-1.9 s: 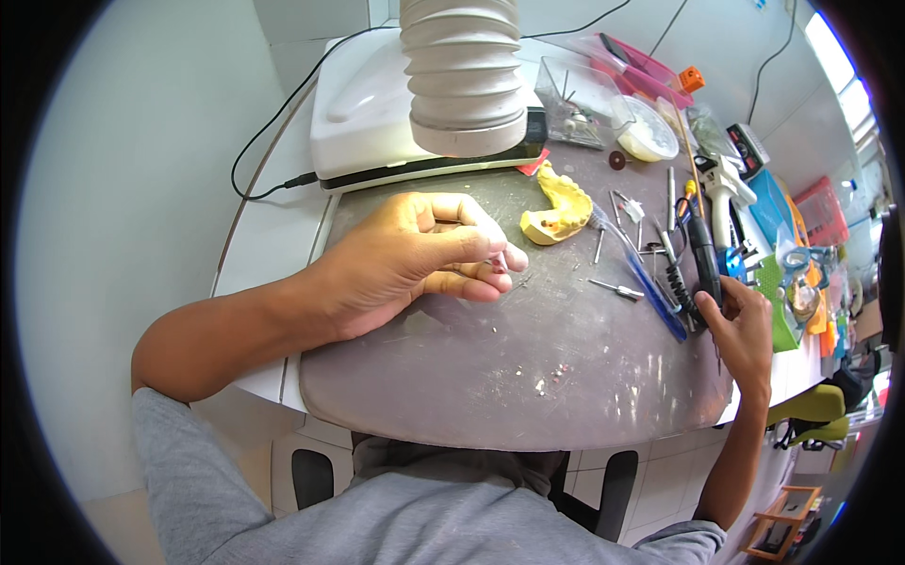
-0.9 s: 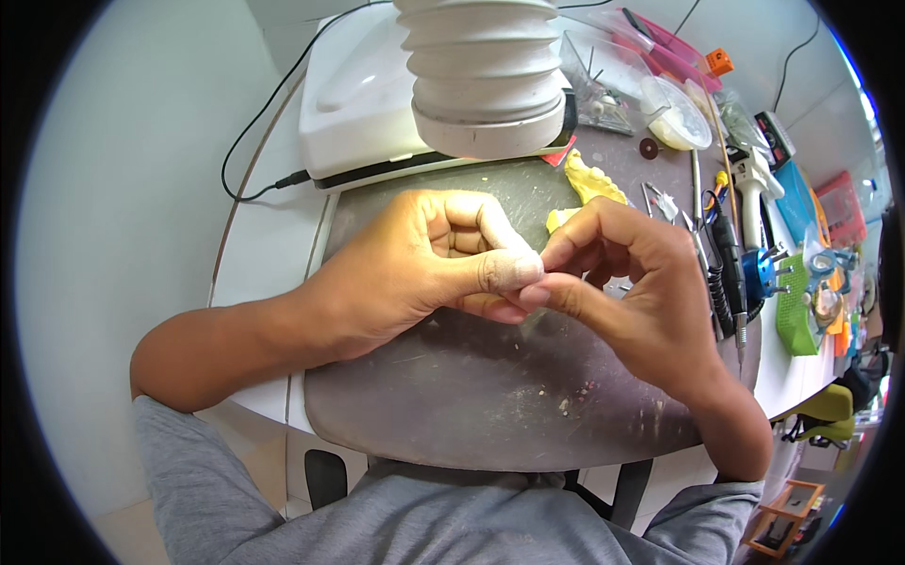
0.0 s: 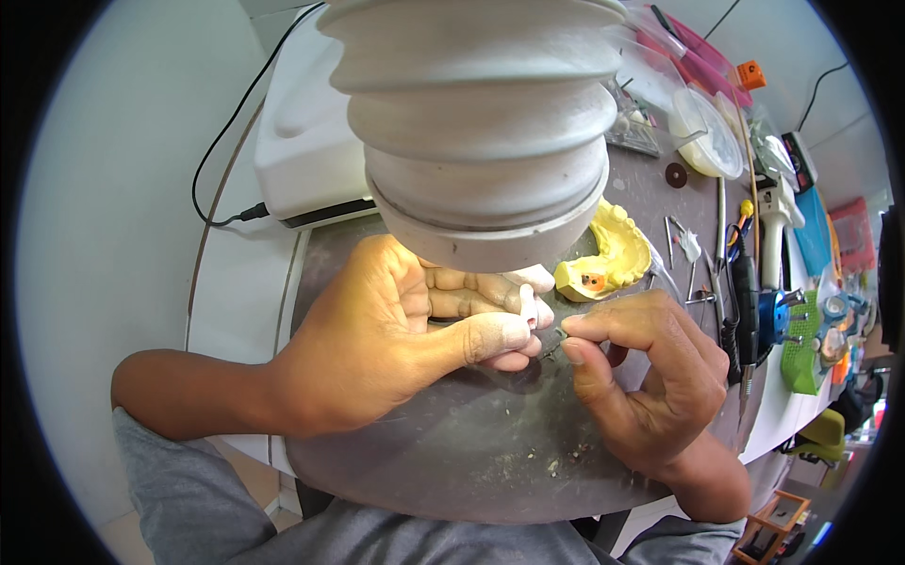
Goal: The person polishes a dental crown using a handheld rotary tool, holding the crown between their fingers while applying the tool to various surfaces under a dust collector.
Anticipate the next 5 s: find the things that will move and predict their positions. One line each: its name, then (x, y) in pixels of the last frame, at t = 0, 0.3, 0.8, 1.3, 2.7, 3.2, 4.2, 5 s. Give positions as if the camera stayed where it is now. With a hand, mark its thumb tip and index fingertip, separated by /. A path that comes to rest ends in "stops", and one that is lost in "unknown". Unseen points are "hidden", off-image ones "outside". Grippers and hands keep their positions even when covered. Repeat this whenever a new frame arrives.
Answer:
small pinkish-white dental crown: (529, 307) (534, 317) (535, 327) (538, 333) (541, 339) (539, 344) (535, 345) (529, 326)
tiny metal abutment: (561, 332) (550, 340) (546, 341) (546, 351) (549, 350) (547, 354) (552, 360) (535, 380)
left hand: (516, 330)/(530, 277) (524, 345)/(534, 296) (528, 359)/(537, 313) (528, 345)/(533, 322) (520, 340)/(512, 318) (526, 357)/(517, 318) (517, 361)/(521, 320) (519, 344)/(528, 298)
right hand: (568, 343)/(583, 328) (560, 350)/(578, 330) (556, 348)/(574, 336) (558, 353)/(576, 344) (543, 362)/(566, 336) (546, 365)/(568, 344) (554, 363)/(576, 343) (679, 346)/(724, 334)

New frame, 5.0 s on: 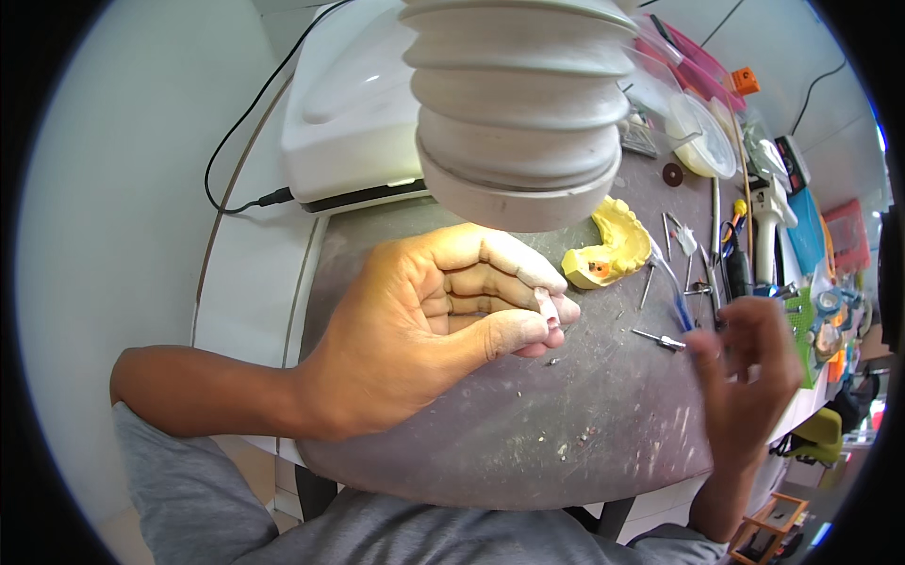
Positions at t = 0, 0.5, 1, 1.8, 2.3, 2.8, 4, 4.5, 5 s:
small pinkish-white dental crown: (547, 309) (564, 316) (555, 315) (551, 314) (549, 315) (549, 316) (555, 319) (557, 307) (559, 320)
black handheld rotary tool: (740, 280) (746, 301) (821, 386) (664, 424) (658, 417) (655, 420) (656, 438) (644, 442) (654, 449)
left hand: (538, 326)/(546, 283) (549, 335)/(563, 288) (552, 330)/(547, 298) (537, 328)/(527, 300) (535, 336)/(520, 297) (536, 336)/(522, 297) (543, 332)/(528, 311) (533, 303)/(543, 278) (552, 331)/(553, 305)
right hand: (684, 336)/(727, 324) (740, 334)/(764, 362) (810, 376)/(802, 373) (562, 389)/(624, 357) (557, 388)/(614, 355) (567, 386)/(618, 355) (562, 415)/(628, 381) (552, 420)/(607, 386) (565, 418)/(625, 388)

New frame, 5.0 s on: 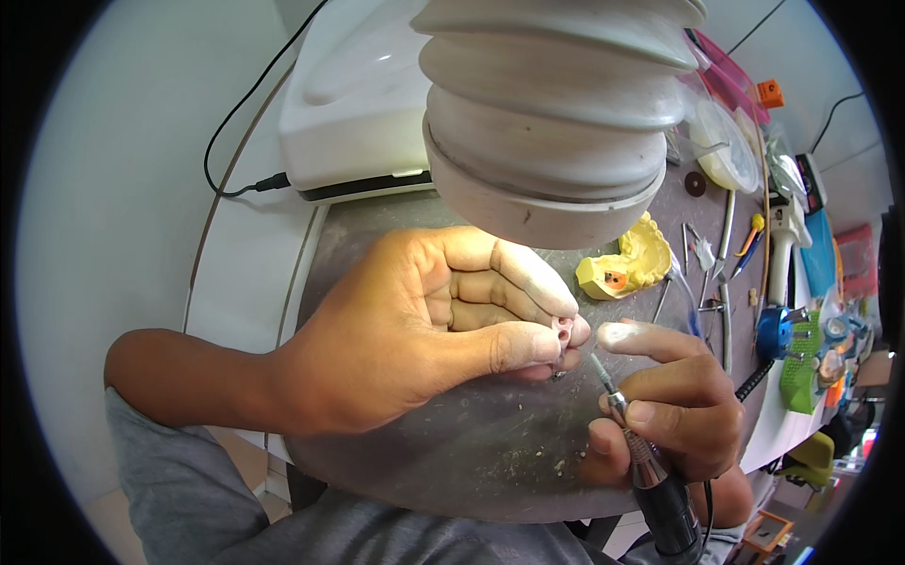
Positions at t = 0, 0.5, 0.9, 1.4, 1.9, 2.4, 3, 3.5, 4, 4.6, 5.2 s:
small pinkish-white dental crown: (563, 333) (569, 359) (567, 359) (568, 358) (569, 359) (560, 341) stops
left hand: (554, 345)/(557, 316) (561, 349)/(556, 327) (557, 351)/(556, 327) (556, 351)/(556, 327) (557, 355)/(557, 327) (559, 357)/(555, 316) (554, 362)/(554, 316) (553, 363)/(554, 318) (550, 354)/(557, 317) stops
right hand: (561, 434)/(627, 411) (557, 437)/(617, 399) (554, 430)/(612, 401) (557, 428)/(612, 403) (553, 432)/(611, 402) (557, 420)/(618, 392) (560, 420)/(614, 394) (557, 421)/(613, 391) (567, 420)/(622, 392) (558, 419)/(617, 395) (556, 420)/(612, 395)

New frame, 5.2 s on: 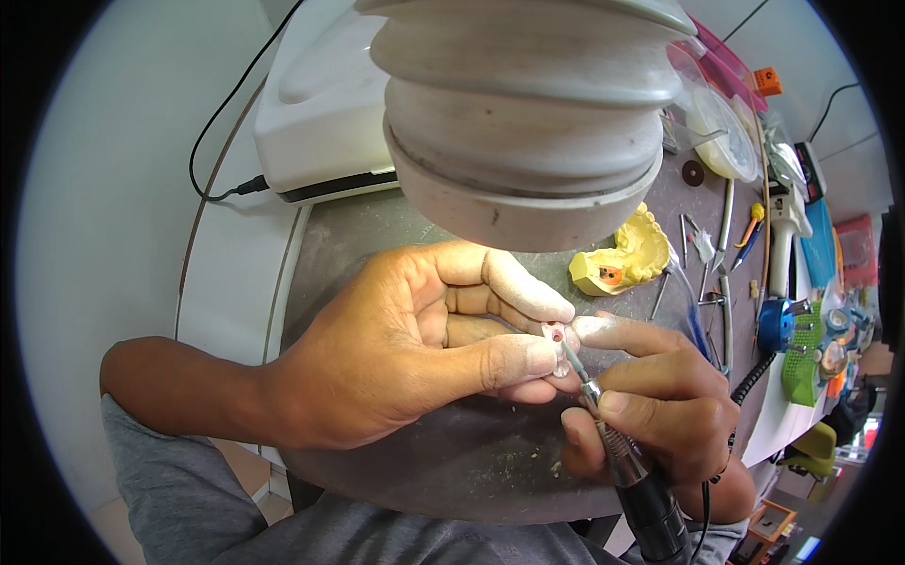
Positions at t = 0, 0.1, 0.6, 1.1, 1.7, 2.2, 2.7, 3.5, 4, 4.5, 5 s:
small pinkish-white dental crown: (557, 345) (556, 342) (561, 349) (549, 313) (530, 303) (536, 287) (524, 276) (569, 362) stops
black handheld rotary tool: (635, 476) (646, 474) (661, 441) (709, 449) (782, 374) (751, 337) (756, 343) stops
tiny metal abutment: hidden hidden hidden (549, 369) (549, 369) (549, 369) (549, 369) (579, 374) stops
left hand: (542, 355)/(551, 313) (545, 360)/(554, 313) (547, 375)/(560, 336) (534, 304)/(551, 274) (535, 323)/(560, 281) (541, 297)/(564, 253) (523, 292)/(540, 253) (543, 385)/(569, 343) (549, 376)/(568, 351) (555, 383)/(564, 359) (553, 382)/(560, 358)
right hand: (552, 424)/(611, 400) (559, 422)/(619, 391) (559, 374)/(602, 356) (657, 424)/(663, 325) (753, 406)/(768, 372) (737, 384)/(758, 363) (638, 410)/(648, 395) (599, 379)/(608, 369) (590, 376)/(609, 360) (597, 382)/(613, 372) (595, 380)/(609, 372)

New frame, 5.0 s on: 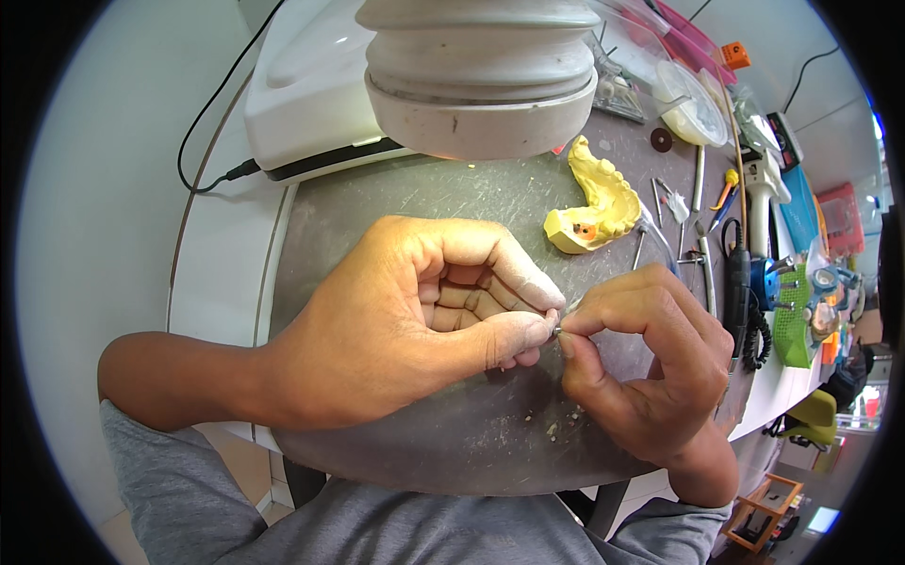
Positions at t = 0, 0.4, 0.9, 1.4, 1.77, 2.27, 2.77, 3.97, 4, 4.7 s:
tiny metal abutment: (557, 329) (559, 328) (559, 332) (555, 321) (559, 330) (556, 329) (554, 321) (544, 310) (543, 311) (551, 323)
left hand: (534, 333)/(540, 312) (533, 336)/(544, 309) (534, 337)/(545, 307) (528, 329)/(541, 303) (533, 335)/(545, 304) (533, 335)/(545, 308) (534, 329)/(550, 290) (516, 314)/(525, 287) (518, 311)/(525, 285) (524, 333)/(545, 277)
right hand: (577, 335)/(590, 322) (571, 331)/(589, 324) (577, 341)/(594, 327) (575, 338)/(593, 320) (575, 338)/(592, 324) (579, 338)/(589, 325) (556, 341)/(586, 318) (571, 322)/(585, 303) (571, 323)/(585, 302) (564, 335)/(583, 319)

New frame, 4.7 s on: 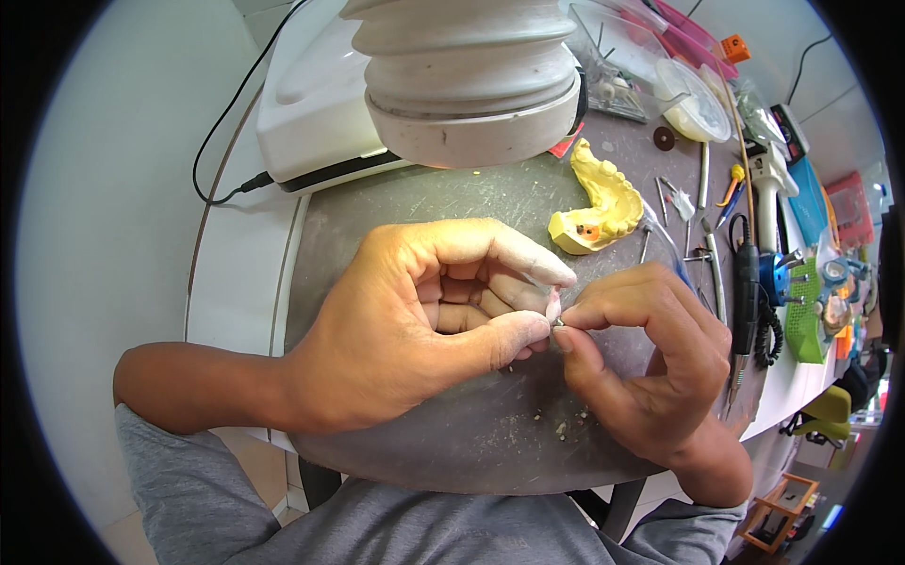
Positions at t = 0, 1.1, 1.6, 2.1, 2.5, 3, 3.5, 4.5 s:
small pinkish-white dental crown: (553, 305) (555, 310) (555, 310) (556, 315) (551, 319) (543, 314) (550, 328) (535, 280)
left hand: (531, 332)/(550, 278) (536, 339)/(558, 280) (540, 337)/(559, 277) (537, 343)/(559, 284) (530, 341)/(556, 291) (528, 334)/(522, 300) (526, 352)/(531, 316) (527, 290)/(544, 260)
right hand: (572, 335)/(588, 318) (581, 337)/(592, 320) (583, 336)/(596, 318) (579, 336)/(594, 321) (563, 330)/(580, 320) (561, 345)/(583, 313) (582, 334)/(583, 309) (751, 333)/(761, 358)

